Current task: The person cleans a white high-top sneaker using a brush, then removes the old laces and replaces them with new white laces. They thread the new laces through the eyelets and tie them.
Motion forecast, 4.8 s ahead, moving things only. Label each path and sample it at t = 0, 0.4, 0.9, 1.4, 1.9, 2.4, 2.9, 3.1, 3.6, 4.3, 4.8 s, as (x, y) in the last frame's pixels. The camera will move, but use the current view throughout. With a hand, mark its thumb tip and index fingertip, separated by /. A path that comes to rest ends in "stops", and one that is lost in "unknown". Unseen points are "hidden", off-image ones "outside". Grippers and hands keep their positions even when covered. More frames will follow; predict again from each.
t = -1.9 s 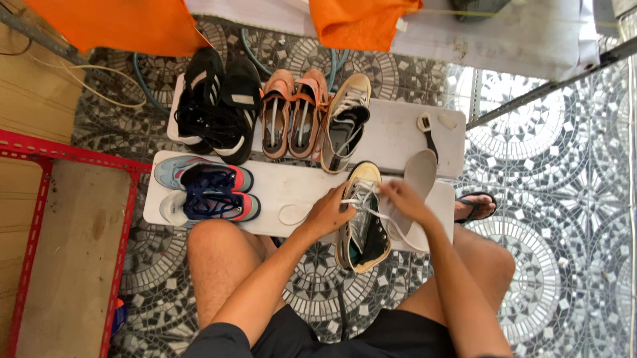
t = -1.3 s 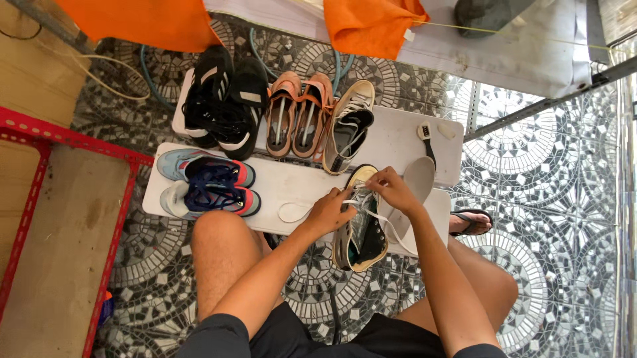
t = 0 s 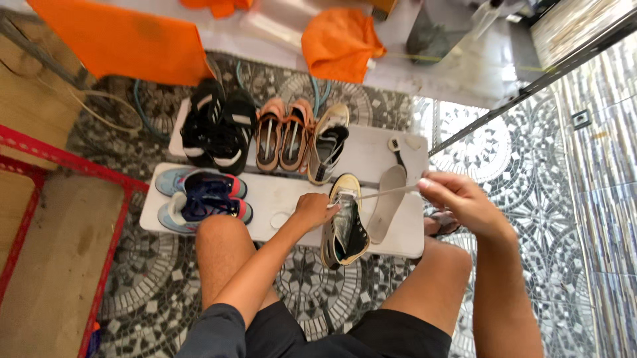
white high-top sneaker: (344, 223) (352, 237) (352, 237) (352, 237) (352, 237) (352, 237) (352, 237) (352, 237) (344, 231) (347, 228) (357, 220)
white shoelace: (383, 193) (429, 181) (471, 189) (466, 185) (405, 198) (427, 229) (534, 212) (373, 223) (395, 203) (390, 210) (370, 213)
left hand: (345, 210)/(327, 214) (388, 154)/(379, 172) (474, 166)/(502, 133) (480, 135)/(508, 129) (432, 126)/(449, 121) (490, 210)/(506, 156) (543, 237)/(567, 189) (394, 184)/(393, 162) (349, 224)/(353, 205) (355, 207)/(353, 204) (366, 173)/(365, 177)
right hand: (422, 187)/(433, 213) (500, 147)/(481, 169) (491, 167)/(492, 161) (491, 156)/(494, 156) (576, 185)/(571, 169) (527, 184)/(521, 172) (414, 215)/(410, 194) (411, 192)/(387, 196) (439, 176)/(409, 181) (434, 175)/(412, 172) (381, 227)/(391, 241)

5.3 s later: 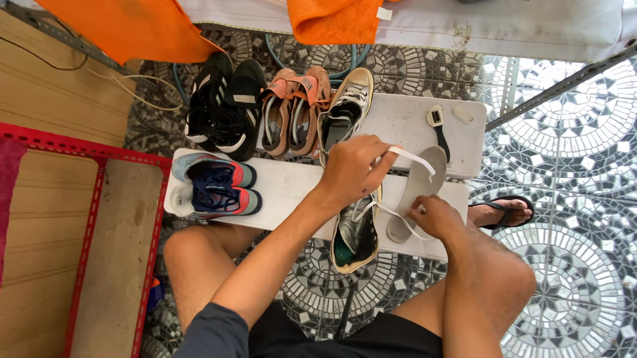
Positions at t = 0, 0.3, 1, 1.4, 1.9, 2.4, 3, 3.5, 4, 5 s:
white shoelace: (390, 204) (391, 205) (414, 165) (413, 157) (406, 159) (400, 157) (387, 155) (378, 173) (378, 173) (361, 196)
left hand: (396, 154)/(394, 157) (395, 151)/(392, 156) (410, 153)/(403, 155) (380, 134)/(372, 134) (360, 121)/(355, 130) (352, 117)/(347, 118) (358, 130)/(360, 122) (358, 206)/(357, 205) (368, 204)/(366, 198) (332, 211)/(328, 209)
right hand: (406, 215)/(414, 215) (416, 188)/(424, 183) (436, 182)/(431, 196) (465, 195)/(469, 208) (461, 203)/(453, 209) (455, 209)/(446, 213) (401, 195)/(397, 199) (384, 196)/(382, 186) (376, 196)/(376, 186) (383, 180)/(380, 177)

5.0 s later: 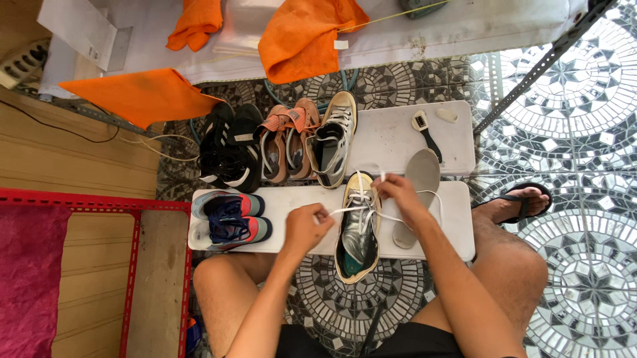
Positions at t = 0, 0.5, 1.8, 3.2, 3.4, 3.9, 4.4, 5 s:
white shoelace: (358, 207) (339, 207) (297, 204) (369, 208) (383, 217) (383, 220) (347, 213) (357, 208)
left hand: (333, 226)/(329, 224) (261, 224)/(260, 224) (140, 217)/(136, 225) (348, 229)/(346, 214) (346, 230)/(342, 214) (350, 230)/(342, 214) (340, 224)/(332, 198) (345, 227)/(342, 198)
right hand: (376, 188)/(374, 186) (391, 182)/(396, 177) (367, 193)/(360, 189) (358, 199)/(361, 200) (358, 202)/(361, 203) (350, 204)/(355, 205) (341, 206)/(338, 196) (358, 201)/(354, 198)

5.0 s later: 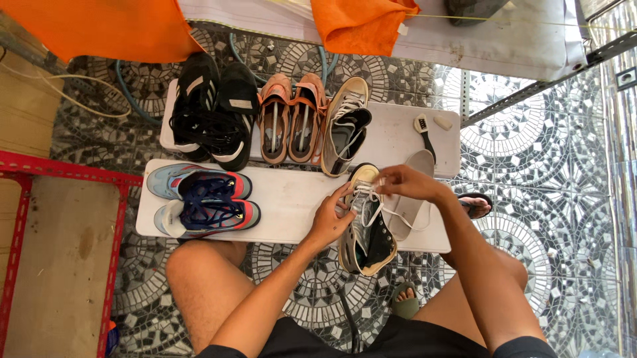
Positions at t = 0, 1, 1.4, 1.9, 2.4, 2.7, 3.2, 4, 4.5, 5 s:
white shoelace: (376, 201) (379, 191) (393, 199) (392, 193) (395, 195) (433, 199) (464, 232) (444, 193) (402, 195) (419, 179)
left hand: (354, 219)/(351, 188) (356, 219)/(355, 201) (355, 218)/(356, 200) (356, 217)/(354, 202) (367, 222)/(367, 201) (387, 226)/(380, 220) (389, 240)/(385, 228) (359, 203)/(350, 193) (358, 215)/(351, 204) (361, 222)/(356, 207)
right hand: (380, 194)/(373, 190) (402, 152)/(395, 148) (447, 145)/(438, 136) (420, 195)/(421, 184) (421, 187)/(421, 185) (473, 155)/(468, 148) (633, 133)/(635, 133) (564, 136)/(570, 136) (402, 171)/(399, 163) (367, 192)/(365, 191)

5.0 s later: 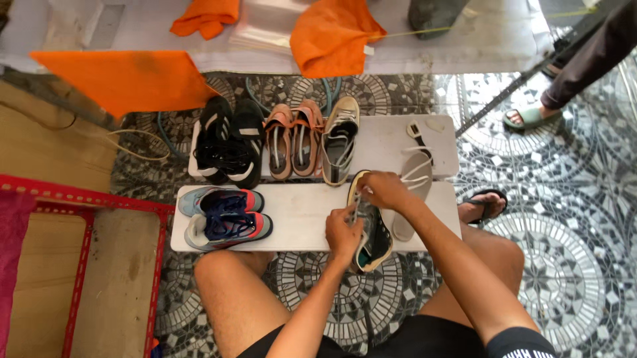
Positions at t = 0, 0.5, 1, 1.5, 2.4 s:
white shoelace: (410, 179) (401, 179) (399, 179) (391, 183) (357, 209)
left hand: (360, 224)/(356, 211) (360, 221)/(354, 207) (352, 218)/(352, 200) stops
right hand: (363, 195)/(362, 196) (359, 201)/(357, 202) (355, 205)/(353, 205) (360, 213)/(362, 208) (374, 287)/(379, 300)

